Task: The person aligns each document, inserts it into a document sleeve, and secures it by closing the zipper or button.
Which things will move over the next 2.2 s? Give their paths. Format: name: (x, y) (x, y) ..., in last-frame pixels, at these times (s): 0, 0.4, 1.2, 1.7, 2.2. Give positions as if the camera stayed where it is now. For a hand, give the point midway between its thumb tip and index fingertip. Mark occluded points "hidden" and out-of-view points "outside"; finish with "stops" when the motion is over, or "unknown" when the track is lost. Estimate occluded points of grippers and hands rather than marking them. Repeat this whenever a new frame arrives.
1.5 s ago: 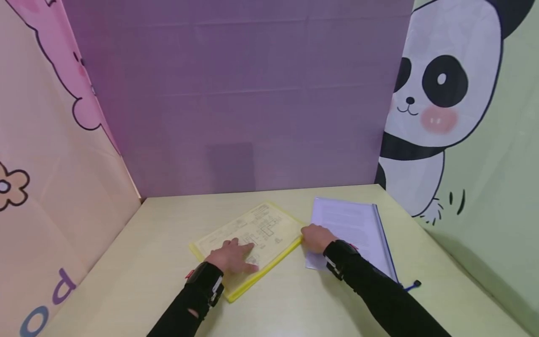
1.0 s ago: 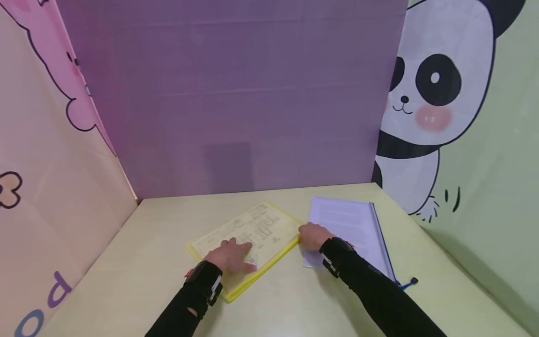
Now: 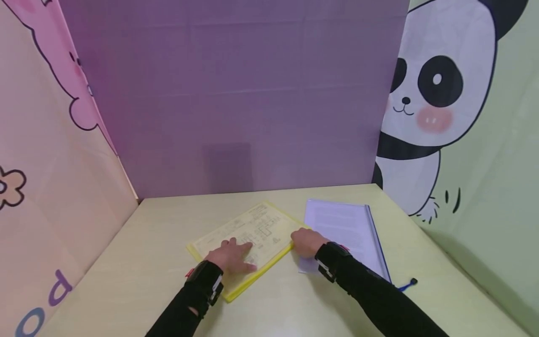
right hand: (298, 247) (297, 245) (286, 256) (288, 251) unknown

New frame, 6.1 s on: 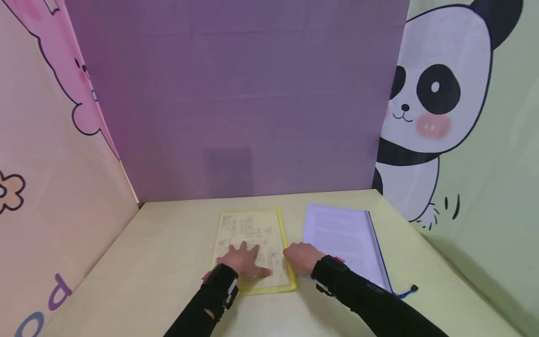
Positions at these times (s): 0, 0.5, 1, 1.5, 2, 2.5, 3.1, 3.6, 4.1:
right hand: (292, 261) (293, 267) (296, 271) (293, 266) (291, 263) (292, 270) (292, 275) (295, 281) unknown

